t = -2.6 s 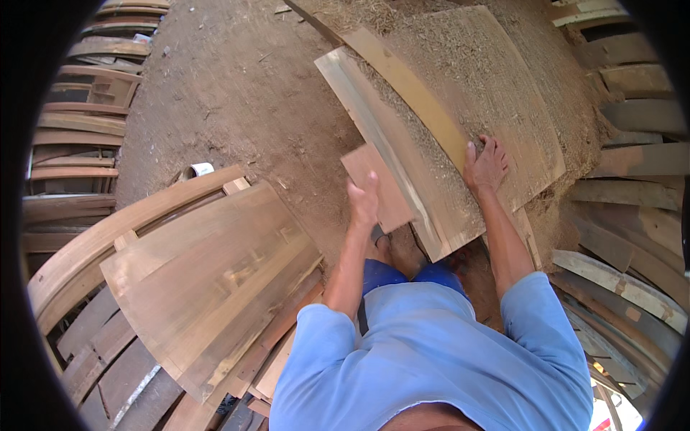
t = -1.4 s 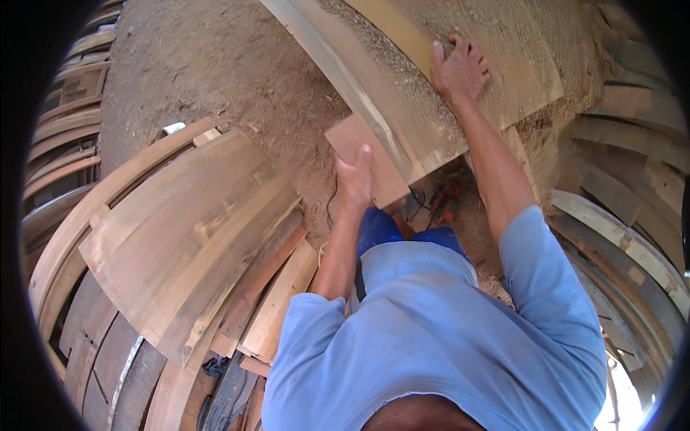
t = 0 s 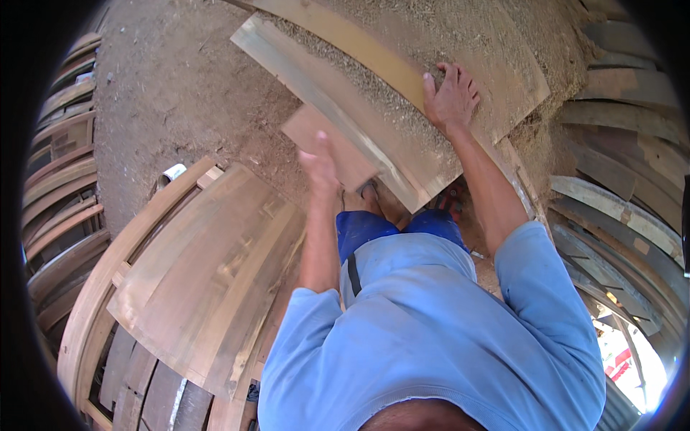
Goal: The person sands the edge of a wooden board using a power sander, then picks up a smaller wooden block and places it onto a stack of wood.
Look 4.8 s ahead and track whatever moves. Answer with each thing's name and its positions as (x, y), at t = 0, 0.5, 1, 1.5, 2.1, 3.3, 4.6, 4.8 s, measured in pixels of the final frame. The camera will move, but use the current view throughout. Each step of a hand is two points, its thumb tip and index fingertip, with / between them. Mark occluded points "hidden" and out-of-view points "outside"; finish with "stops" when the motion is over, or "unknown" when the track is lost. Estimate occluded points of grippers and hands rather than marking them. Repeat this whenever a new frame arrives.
small rectangular wooden block: (330, 148) (403, 230) (363, 240) (362, 232) (351, 207) (366, 212) (293, 113) (268, 93)
left hand: (322, 132)/(315, 129) (404, 224)/(393, 211) (353, 235)/(356, 227) (356, 232)/(350, 216) (336, 208)/(334, 196) (359, 208)/(355, 196) (282, 102)/(284, 96) (257, 78)/(261, 77)
right hand: (428, 78)/(444, 65) (434, 102)/(452, 83) (456, 239)/(460, 236) (459, 202)/(462, 206) (425, 216)/(426, 214) (488, 139)/(489, 135) (457, 104)/(473, 100) (457, 105)/(473, 101)

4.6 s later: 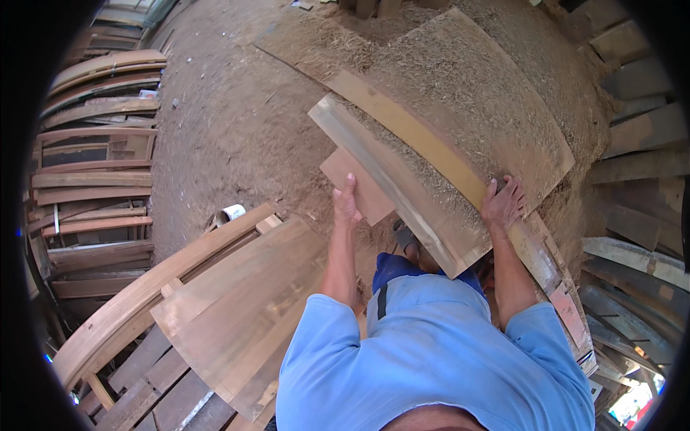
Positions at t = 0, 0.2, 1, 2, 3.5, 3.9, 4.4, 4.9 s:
small rectangular wooden block: (357, 185) (336, 164) (425, 261) (424, 299) (519, 303) (443, 308) (375, 316) (375, 315)
left hand: (348, 176)/(349, 169) (327, 150)/(330, 148) (424, 255)/(417, 244) (419, 299)/(413, 286) (451, 284)/(450, 255) (436, 306)/(438, 291) (369, 321)/(369, 312) (370, 320)/(370, 311)
right hand: (493, 183)/(506, 178) (493, 183)/(506, 178) (489, 175)/(506, 169) (465, 293)/(466, 281) (519, 304)/(518, 301) (450, 311)/(454, 296) (461, 233)/(474, 221) (473, 225)/(478, 217)

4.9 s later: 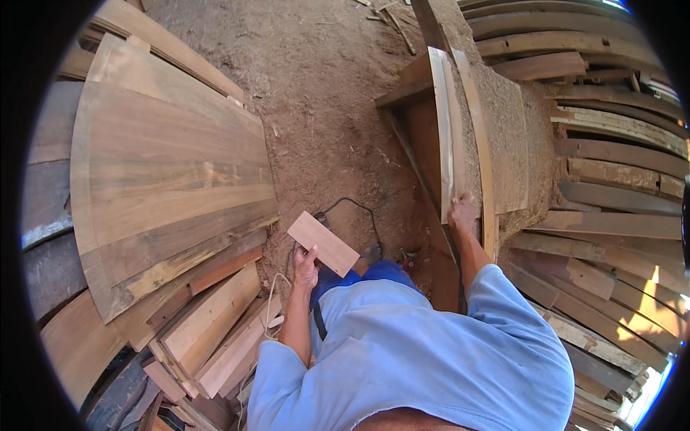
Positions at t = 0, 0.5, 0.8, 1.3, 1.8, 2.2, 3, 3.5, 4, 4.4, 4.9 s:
small rectangular wooden block: (323, 244) (334, 244) (348, 261) (338, 255) (331, 253) (317, 272) (169, 375) hidden hidden hidden hidden
large sawdust-covered wooden panel: (485, 138) (485, 138) (485, 138) (485, 138) (485, 138) (485, 138) (485, 138) (485, 138) (481, 151) stops
left hand: (316, 246)/(313, 240) (329, 249)/(323, 243) (342, 263)/(336, 258) (333, 258)/(328, 253) (326, 257)/(320, 251) (314, 283)/(301, 272) (186, 338)/(193, 324) (361, 204)/(355, 202) (413, 169)/(408, 168) stops
right hand: (452, 204)/(457, 201) (444, 160)/(454, 145) (458, 142)/(462, 131) (460, 143)/(464, 131) (452, 142)/(458, 129) (448, 184)/(445, 172) (442, 174)/(441, 164) (449, 241)/(467, 232) (471, 263)/(487, 259) (460, 265)/(484, 258) (480, 261)/(486, 259)

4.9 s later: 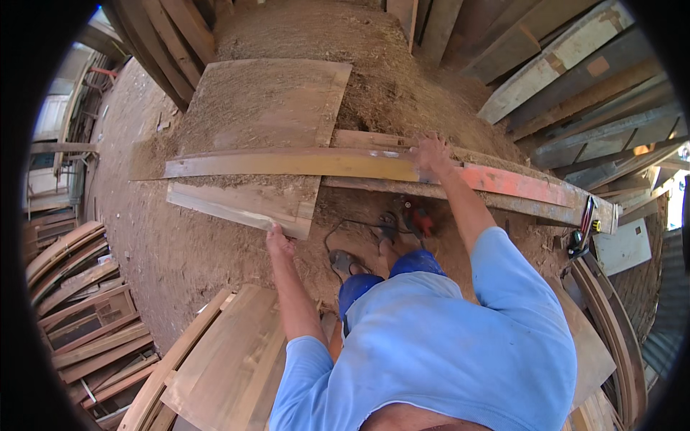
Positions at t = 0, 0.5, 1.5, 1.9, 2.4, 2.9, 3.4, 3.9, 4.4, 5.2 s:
large sawdust-covered wooden panel: (262, 140) (266, 138) (259, 141) (252, 141) (239, 150) (254, 143) (264, 141) (285, 137) (287, 136) (279, 135)
left hand: (274, 222)/(276, 219) (277, 221)/(278, 217) (292, 214)/(293, 211) (250, 202)/(250, 204) (184, 184)/(179, 186) (221, 223)/(226, 224) (212, 210)/(223, 209) (264, 212)/(272, 208) (241, 186)/(245, 188) (229, 177)/(232, 176)
right hand: (412, 152)/(419, 135) (408, 139)/(417, 118) (414, 169)/(414, 138) (346, 214)/(349, 215) (346, 206)/(343, 211) (397, 191)/(398, 195) (355, 210)/(355, 216) (344, 216)/(343, 222) (317, 213)/(316, 214) (349, 205)/(346, 204)

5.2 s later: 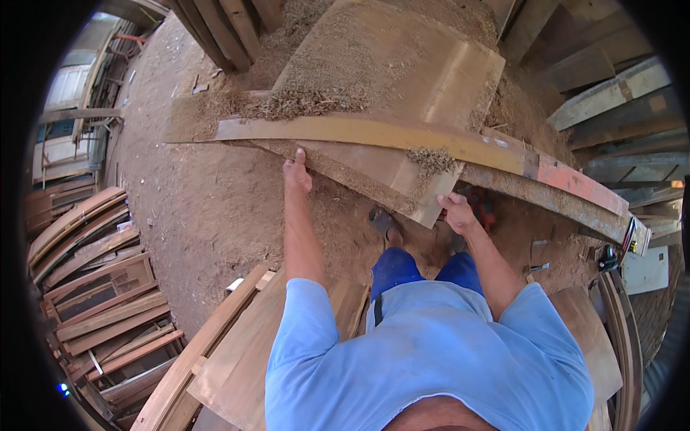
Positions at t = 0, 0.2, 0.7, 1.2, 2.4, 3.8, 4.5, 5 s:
large sawdust-covered wooden panel: (377, 108) (387, 111) (412, 125) (414, 122) (403, 125) (328, 137) (345, 120) (358, 113)
left hand: (298, 148)/(299, 148) (293, 149)/(295, 151) (331, 194)/(338, 192) (288, 159)/(281, 164) (340, 154)/(348, 153) (265, 176)/(273, 173) (326, 180)/(334, 174) (316, 187)/(329, 184)
right hand: (439, 196)/(433, 194) (426, 206)/(421, 209) (468, 223)/(464, 228) (468, 237)/(463, 243) (465, 188)/(460, 191) (438, 186)/(434, 184) (459, 152)/(469, 145) (478, 161)/(486, 160)

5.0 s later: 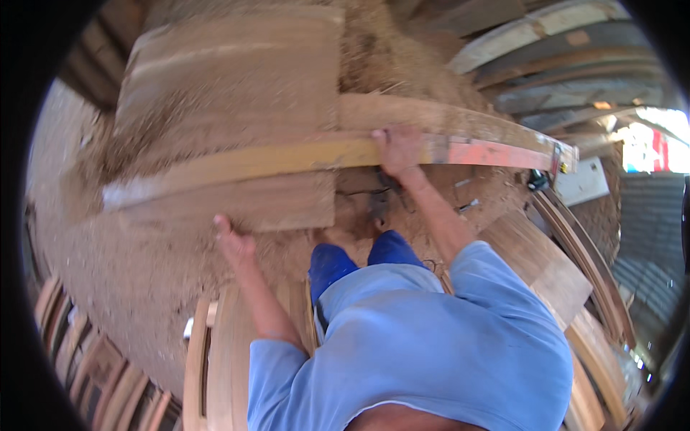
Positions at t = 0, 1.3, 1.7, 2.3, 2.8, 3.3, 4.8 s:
small rectangular wooden block: hidden hidden hidden (404, 397) (404, 397) (401, 393) (311, 308)
large sawdust-covered wooden panel: (232, 124) (221, 162) (214, 150) stops
left hand: (215, 217)/(228, 207) (144, 225)/(150, 220) (360, 207)/(364, 206) (325, 279)/(321, 277) (382, 363)/(384, 361) (393, 394)/(398, 411) (308, 331)/(302, 307)
right hand: (378, 133)/(387, 129) (399, 99)/(404, 94) (381, 102)/(387, 97) (320, 175)/(306, 144) (281, 187)/(258, 163) (307, 131)/(288, 122) (367, 184)/(367, 172)

